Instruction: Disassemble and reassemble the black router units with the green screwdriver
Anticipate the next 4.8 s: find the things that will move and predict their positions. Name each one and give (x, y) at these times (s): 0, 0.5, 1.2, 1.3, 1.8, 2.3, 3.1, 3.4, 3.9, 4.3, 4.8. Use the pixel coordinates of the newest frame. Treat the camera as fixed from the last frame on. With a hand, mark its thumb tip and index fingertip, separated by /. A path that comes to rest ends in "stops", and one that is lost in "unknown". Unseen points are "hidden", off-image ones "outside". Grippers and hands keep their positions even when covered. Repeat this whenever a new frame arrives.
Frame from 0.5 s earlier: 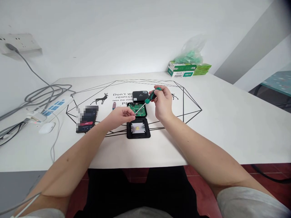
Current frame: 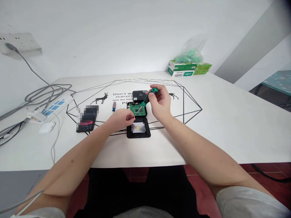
green-handled screwdriver: (145, 102) (143, 107) (146, 109) (146, 109) (147, 111) (147, 112) (156, 105) (156, 105) (151, 111) stops
left hand: (133, 120)/(131, 121) (139, 122)/(138, 125) (142, 125)/(144, 128) (142, 126)/(144, 128) (143, 126)/(145, 128) (143, 126)/(145, 128) (144, 120)/(143, 124) (144, 120)/(143, 124) (143, 125)/(145, 127) stops
right hand: (148, 93)/(151, 88) (140, 106)/(137, 99) (140, 107)/(144, 100) (140, 108)/(144, 100) (146, 106)/(145, 105) (146, 105)/(147, 105) (165, 94)/(168, 89) (166, 94)/(168, 88) (150, 105)/(154, 100) (143, 107)/(146, 104) (146, 104)/(148, 103)

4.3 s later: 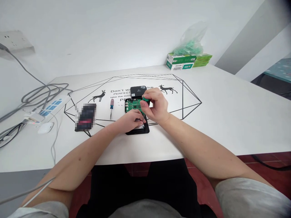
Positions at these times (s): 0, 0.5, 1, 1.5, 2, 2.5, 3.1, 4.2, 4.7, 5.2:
green-handled screwdriver: (145, 108) (147, 107) (146, 106) (145, 105) (145, 105) (139, 108) (145, 105) (146, 104) (140, 108) (142, 108)
left hand: (142, 122)/(144, 125) (141, 122)/(144, 125) (140, 122)/(145, 116) (141, 128)/(139, 109) stops
right hand: (140, 103)/(143, 99) (143, 100)/(144, 99) (141, 99)/(146, 98) (140, 99)/(142, 97) (140, 99)/(147, 96) (145, 100)/(136, 96) (140, 98)/(149, 98) (141, 95)/(147, 95) (145, 97)/(138, 98) (145, 98)/(144, 97)

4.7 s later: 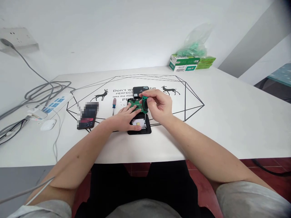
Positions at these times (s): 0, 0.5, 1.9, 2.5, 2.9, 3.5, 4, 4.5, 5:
green-handled screwdriver: (145, 108) (147, 107) (149, 108) (152, 102) (159, 107) (163, 108) stops
black router cover with metal plate and label: (139, 125) (139, 125) (139, 125) (139, 125) (139, 125) (139, 125) (140, 119) (131, 106) (138, 112)
black router base with green circuit board: (137, 106) (137, 106) (137, 106) (137, 106) (137, 106) (137, 106) (139, 107) (137, 114) (138, 120)
left hand: (143, 129)/(140, 110) (142, 129)/(140, 110) (143, 129)/(141, 109) (142, 129)/(140, 110) (142, 129)/(140, 110) (140, 132)/(137, 125) (138, 126)/(137, 117) (132, 108)/(128, 90) (133, 122)/(135, 100)
right hand: (149, 97)/(142, 98) (149, 99)/(147, 98) (148, 99)/(142, 98) (146, 92)/(144, 90) (152, 96)/(151, 97) (146, 103)/(146, 100) (145, 114)/(148, 113) (135, 126)/(127, 94) (145, 122)/(134, 104)

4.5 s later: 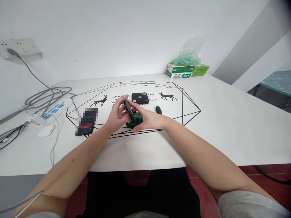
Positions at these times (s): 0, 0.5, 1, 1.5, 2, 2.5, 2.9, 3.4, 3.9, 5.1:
black router cover with metal plate and label: (130, 111) (137, 117) (137, 118) (137, 117) (137, 117) (136, 118) (137, 117) (138, 118) (136, 116) (136, 116)
black router base with green circuit board: (135, 120) (137, 125) (137, 127) (137, 125) (137, 125) (136, 125) (137, 125) (138, 126) (136, 124) (136, 124)
left hand: (131, 114)/(127, 97) (132, 128)/(134, 106) (133, 127)/(133, 112) (135, 124)/(134, 110) (136, 124)/(134, 110) (136, 124)/(134, 110) (136, 123)/(133, 109) (135, 123)/(132, 110) (121, 110)/(123, 112) (128, 109)/(129, 112)
right hand: (134, 131)/(126, 100) (143, 127)/(133, 110) (143, 130)/(134, 112) (137, 128)/(133, 109) unknown

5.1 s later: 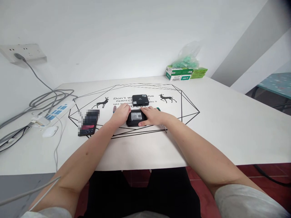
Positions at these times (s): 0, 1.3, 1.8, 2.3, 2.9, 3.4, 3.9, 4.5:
left hand: (129, 110)/(130, 113) (121, 110)/(122, 113) (130, 117)/(130, 121) (130, 119)/(128, 123) (121, 109)/(123, 110) (121, 109)/(121, 111) (122, 110)/(122, 110) (134, 108)/(135, 113)
right hand: (137, 125)/(138, 109) (137, 125)/(139, 109) (137, 125)/(139, 109) (137, 125)/(139, 109) (137, 125)/(139, 109) (137, 125)/(138, 109) (137, 125)/(138, 108) (135, 111)/(135, 112)

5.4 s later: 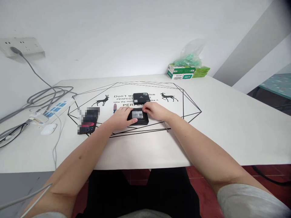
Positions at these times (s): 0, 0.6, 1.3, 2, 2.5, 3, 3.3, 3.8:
green-handled screwdriver: (163, 117) (162, 116) (155, 97) (154, 101) stops
black router cover with metal plate and label: (138, 116) (138, 116) (143, 119) stops
black router base with green circuit board: (138, 124) (139, 124) (143, 128) stops
left hand: (135, 119)/(133, 110) (139, 127)/(134, 108) (142, 132)/(134, 110) stops
right hand: (145, 110)/(144, 113) (151, 103)/(153, 104) (152, 93)/(157, 83) (157, 92)/(153, 91) (153, 95)/(150, 92) (150, 94)/(153, 91) (148, 95)/(154, 91) (149, 95)/(151, 92)

